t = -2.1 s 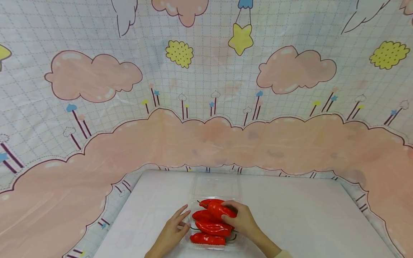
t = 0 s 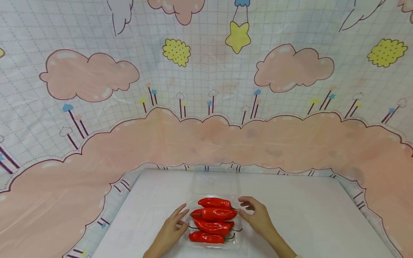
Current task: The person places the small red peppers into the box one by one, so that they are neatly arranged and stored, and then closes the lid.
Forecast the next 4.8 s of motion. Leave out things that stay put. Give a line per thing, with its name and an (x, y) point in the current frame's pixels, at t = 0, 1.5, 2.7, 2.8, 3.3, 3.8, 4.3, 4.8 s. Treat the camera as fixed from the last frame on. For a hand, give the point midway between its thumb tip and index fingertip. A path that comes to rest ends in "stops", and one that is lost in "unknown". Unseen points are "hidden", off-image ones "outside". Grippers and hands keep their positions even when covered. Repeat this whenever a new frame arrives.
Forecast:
right hand: (234, 205) (239, 185) (236, 186) (235, 187) (234, 185) (235, 182) stops

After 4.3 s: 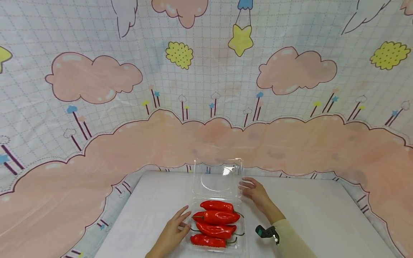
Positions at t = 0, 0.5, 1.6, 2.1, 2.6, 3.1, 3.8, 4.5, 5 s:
left hand: (188, 218) (187, 217) (178, 167) (185, 159) (187, 160) (185, 165) (184, 173) stops
right hand: (238, 183) (238, 182) (238, 184) (238, 184) (240, 174) (243, 169) (242, 174) (242, 174) (242, 177)

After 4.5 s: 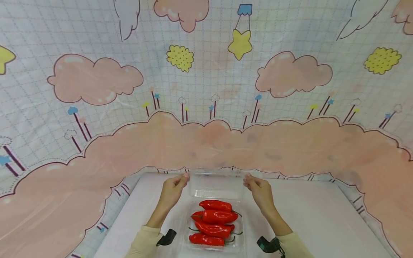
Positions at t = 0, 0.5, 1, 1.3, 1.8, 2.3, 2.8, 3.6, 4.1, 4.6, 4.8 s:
small red pepper: (219, 216) (218, 212) (219, 211) (219, 211) (219, 208) (219, 203) stops
clear plastic clamshell box: (216, 220) (216, 216) (216, 215) (216, 215) (216, 214) (215, 210) stops
left hand: (184, 175) (183, 177) (181, 183) (181, 186) (181, 194) (184, 201) (185, 208) (185, 214) (184, 216) stops
right hand: (241, 175) (241, 178) (241, 184) (240, 190) (239, 197) (238, 203) (237, 211) (236, 216) (237, 219) stops

